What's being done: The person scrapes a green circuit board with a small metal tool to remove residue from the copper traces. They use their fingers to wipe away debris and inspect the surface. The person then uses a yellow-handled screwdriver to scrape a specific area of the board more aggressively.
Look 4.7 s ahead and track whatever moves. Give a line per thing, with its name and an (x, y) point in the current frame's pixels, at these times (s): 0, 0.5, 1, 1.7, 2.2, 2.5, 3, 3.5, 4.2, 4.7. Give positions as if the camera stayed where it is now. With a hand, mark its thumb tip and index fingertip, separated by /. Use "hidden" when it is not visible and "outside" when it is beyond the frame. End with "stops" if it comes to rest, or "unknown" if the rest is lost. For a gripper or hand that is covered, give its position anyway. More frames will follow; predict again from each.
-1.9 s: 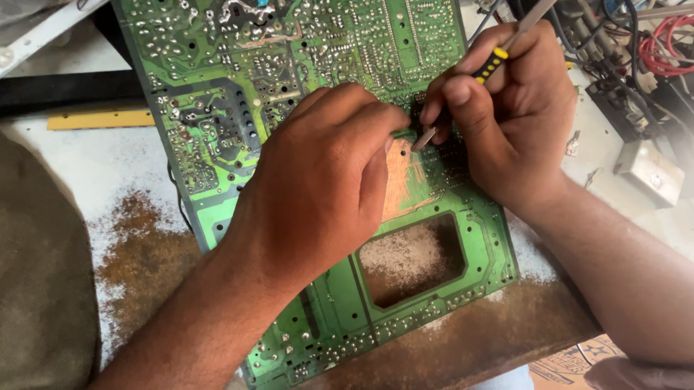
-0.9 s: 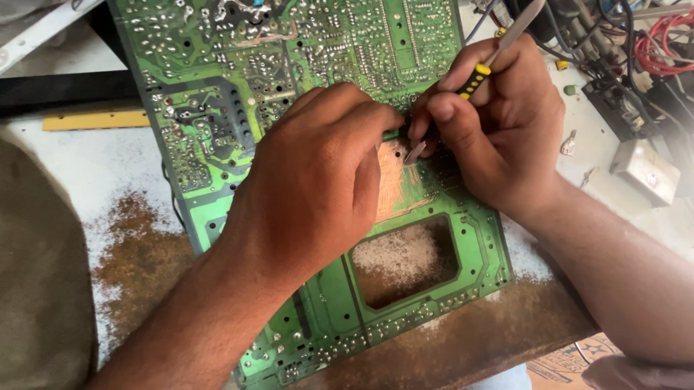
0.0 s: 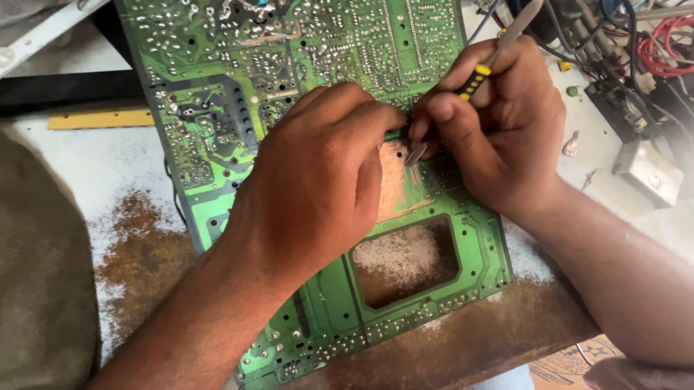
metal scraper with black and yellow grip: (473, 83) (473, 84) (479, 84) (466, 93) (465, 98) (461, 109) (454, 115) (505, 48) (492, 67) (499, 78)
left hand: (368, 139)/(392, 124) (366, 141)/(390, 127) (364, 141)/(388, 130) (365, 143)/(391, 134) (368, 145)/(391, 133) (367, 145)/(392, 131) (366, 144)/(392, 129) (410, 154)/(413, 130) (413, 159)/(423, 149) (422, 164)/(413, 153)
right hand: (449, 91)/(474, 77) (446, 94)/(470, 75) (450, 94)/(472, 75) (444, 102)/(464, 82) (440, 107)/(459, 94) (437, 117)/(456, 96) (433, 128)/(450, 109) (512, 49)/(502, 45) (496, 73)/(487, 60) (523, 81)/(501, 78)

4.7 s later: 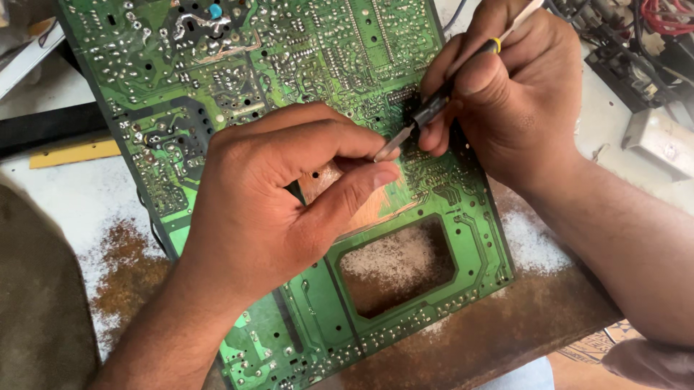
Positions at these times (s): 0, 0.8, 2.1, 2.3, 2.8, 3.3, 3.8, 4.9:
metal scraper with black and yellow grip: (466, 71) (465, 75) (459, 82) (457, 85) (459, 83) (450, 95) (450, 91) (451, 104)
left hand: (390, 173)/(380, 163) (342, 180)/(387, 162) (307, 145)/(358, 117) (304, 147)/(358, 118) (303, 145)/(356, 119) (300, 155)/(356, 119) (304, 154)/(361, 122) (316, 151)/(367, 123)
right hand: (486, 74)/(473, 69) (490, 61)/(469, 82) (452, 71)/(475, 54) (435, 89)/(463, 65) (429, 96)/(453, 79) (423, 105)/(449, 81) (425, 96)/(447, 75) (420, 117)/(438, 96)

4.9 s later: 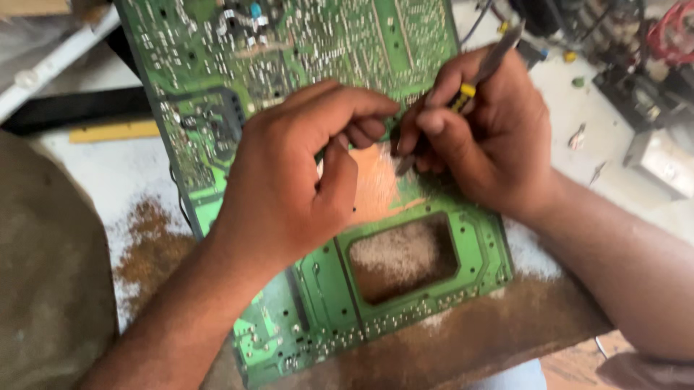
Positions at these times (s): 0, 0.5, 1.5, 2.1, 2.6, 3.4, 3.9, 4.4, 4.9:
left hand: (337, 136)/(384, 112) (345, 127)/(387, 112) (350, 132)/(399, 109) (347, 132)/(401, 114) (352, 131)/(402, 111) (352, 133)/(402, 113) (348, 141)/(396, 121) (351, 135)/(395, 119) (354, 131)/(401, 112)
right hand: (432, 111)/(449, 93) (434, 105)/(451, 87) (434, 112)/(445, 89) (433, 115)/(446, 90) (431, 115)/(444, 90) (436, 116)/(443, 92) (429, 122)/(434, 104) (431, 118)/(435, 102) (427, 119)/(428, 99)

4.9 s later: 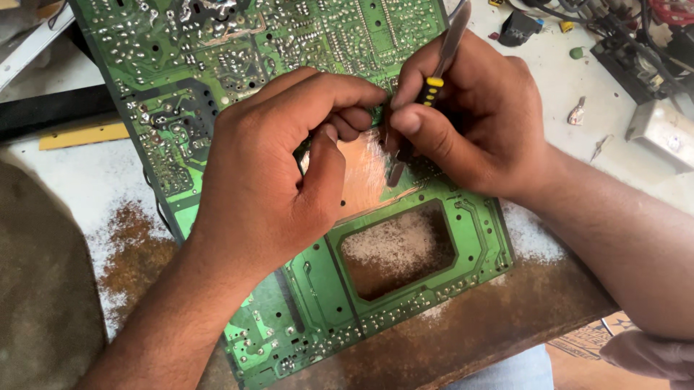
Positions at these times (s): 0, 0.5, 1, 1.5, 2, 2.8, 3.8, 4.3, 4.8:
right hand: (405, 107)/(407, 86) (408, 105)/(412, 86) (407, 109)/(408, 88) (404, 109)/(405, 88) (404, 110)/(406, 88) (403, 113)/(408, 91) (402, 114)/(406, 93) (403, 115)/(407, 94) (402, 120)/(405, 101)

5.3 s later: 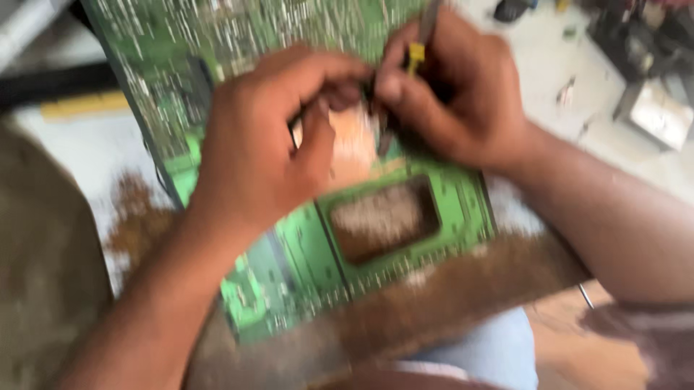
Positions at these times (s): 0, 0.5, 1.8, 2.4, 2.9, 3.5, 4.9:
metal scraper with black and yellow grip: (413, 63) (404, 83) (452, 87) (461, 79) (456, 77) (446, 91) (418, 67)
left hand: (313, 105)/(350, 79) (317, 88)/(344, 95) outside outside (283, 2)/outside (306, 10)/outside (267, 55)/(288, 48)
right hand: (390, 78)/(396, 74) (401, 63)/(398, 82) (422, 94)/(422, 81) (424, 87)/(423, 76) (418, 85)/(418, 77) (413, 100)/(411, 90) (391, 73)/(409, 62)

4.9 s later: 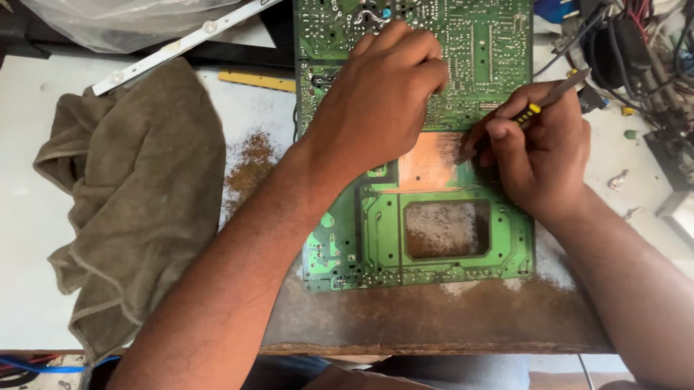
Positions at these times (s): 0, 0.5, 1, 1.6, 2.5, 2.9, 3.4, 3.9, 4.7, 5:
metal scraper with black and yellow grip: (524, 117) (620, 69) (633, 142) (633, 142) (633, 142) (633, 142) (633, 142) (633, 142) hidden hidden
small shiny metal scrap: hidden (633, 177) (633, 177) (625, 175) (538, 152) (482, 138) (493, 140) (479, 140) hidden hidden
left hand: (420, 87)/(435, 87) (439, 96)/(450, 90) (444, 96)/(452, 93) (435, 100)/(440, 95) (410, 78)/(429, 58) (401, 90)/(416, 76) (393, 84)/(409, 71) (448, 161)/(448, 105) (441, 157)/(439, 113) (435, 156)/(441, 113)
right hand: (499, 119)/(514, 115) (605, 80)/(619, 86) (691, 96)/outside (621, 180)/(633, 163) (516, 139)/(499, 134) (489, 146)/(493, 135) (506, 144)/(506, 136) (497, 143)/(493, 137) (506, 146)/(496, 146) (504, 146)/(495, 147)

